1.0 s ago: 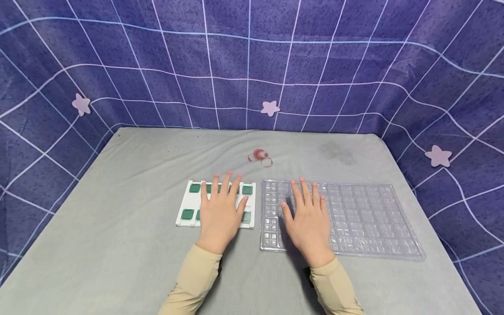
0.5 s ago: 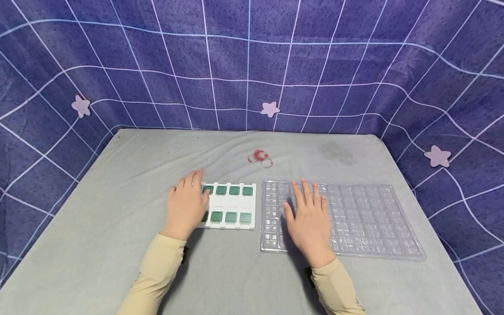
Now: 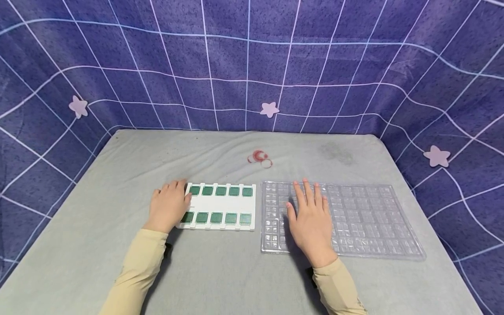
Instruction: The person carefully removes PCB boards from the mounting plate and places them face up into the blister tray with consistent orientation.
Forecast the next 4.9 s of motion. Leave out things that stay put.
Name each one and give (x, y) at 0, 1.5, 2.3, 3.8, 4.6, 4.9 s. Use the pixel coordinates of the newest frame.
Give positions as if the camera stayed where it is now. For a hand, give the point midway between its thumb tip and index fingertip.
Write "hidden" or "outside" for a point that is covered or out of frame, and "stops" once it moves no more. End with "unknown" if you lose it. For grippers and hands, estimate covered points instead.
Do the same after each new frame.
small green PCB board: (247, 192) (247, 192) (246, 192) (260, 186) (269, 188) (270, 188)
right hand: (287, 193) (248, 189) (242, 194) (256, 187) (265, 190) (265, 190)

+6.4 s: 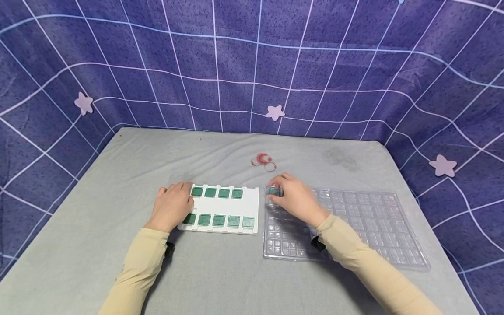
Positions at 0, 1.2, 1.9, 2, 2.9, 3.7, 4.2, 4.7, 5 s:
small green PCB board: (248, 222) (248, 222) (248, 222) (248, 222) (248, 222) (253, 215) (262, 206) (275, 195) (281, 193)
right hand: (263, 192) (244, 225) (245, 225) (245, 224) (246, 223) (250, 216) (258, 207) (271, 197) (278, 194)

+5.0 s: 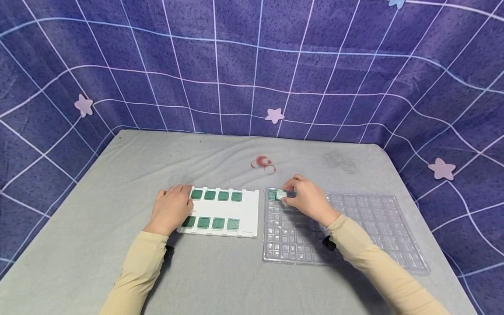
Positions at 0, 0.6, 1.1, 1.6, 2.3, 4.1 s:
right hand: (277, 196) (282, 197) (282, 197) (282, 197) (279, 194) (232, 198)

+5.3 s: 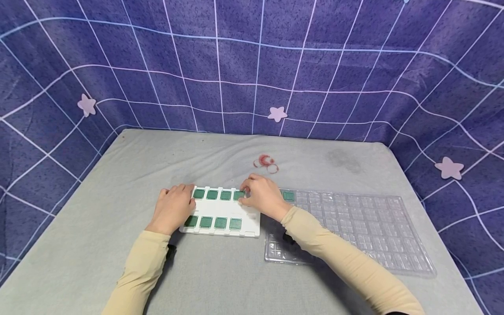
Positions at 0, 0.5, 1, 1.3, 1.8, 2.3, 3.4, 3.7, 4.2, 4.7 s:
small green PCB board: (239, 196) (239, 195) (245, 193) (253, 193) (273, 191) (293, 192) (301, 197) stops
right hand: (235, 197) (235, 196) (241, 194) (249, 193) (269, 192) (289, 192) (298, 197) stops

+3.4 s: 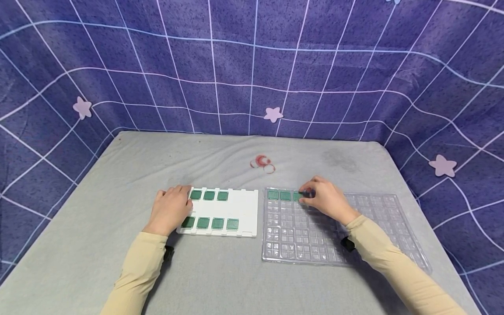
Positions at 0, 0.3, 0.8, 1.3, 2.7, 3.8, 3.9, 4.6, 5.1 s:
right hand: (294, 197) (294, 197) (294, 197) (294, 197) (239, 213) (230, 226) stops

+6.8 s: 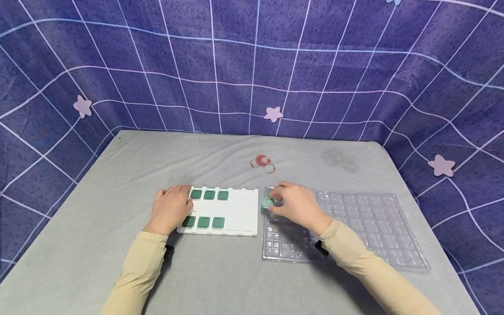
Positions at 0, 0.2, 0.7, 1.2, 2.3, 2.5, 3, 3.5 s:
small green PCB board: (268, 203) (274, 202) (290, 199) (303, 196) (311, 197) stops
right hand: (264, 205) (272, 204) (287, 201) (301, 197) (308, 198) stops

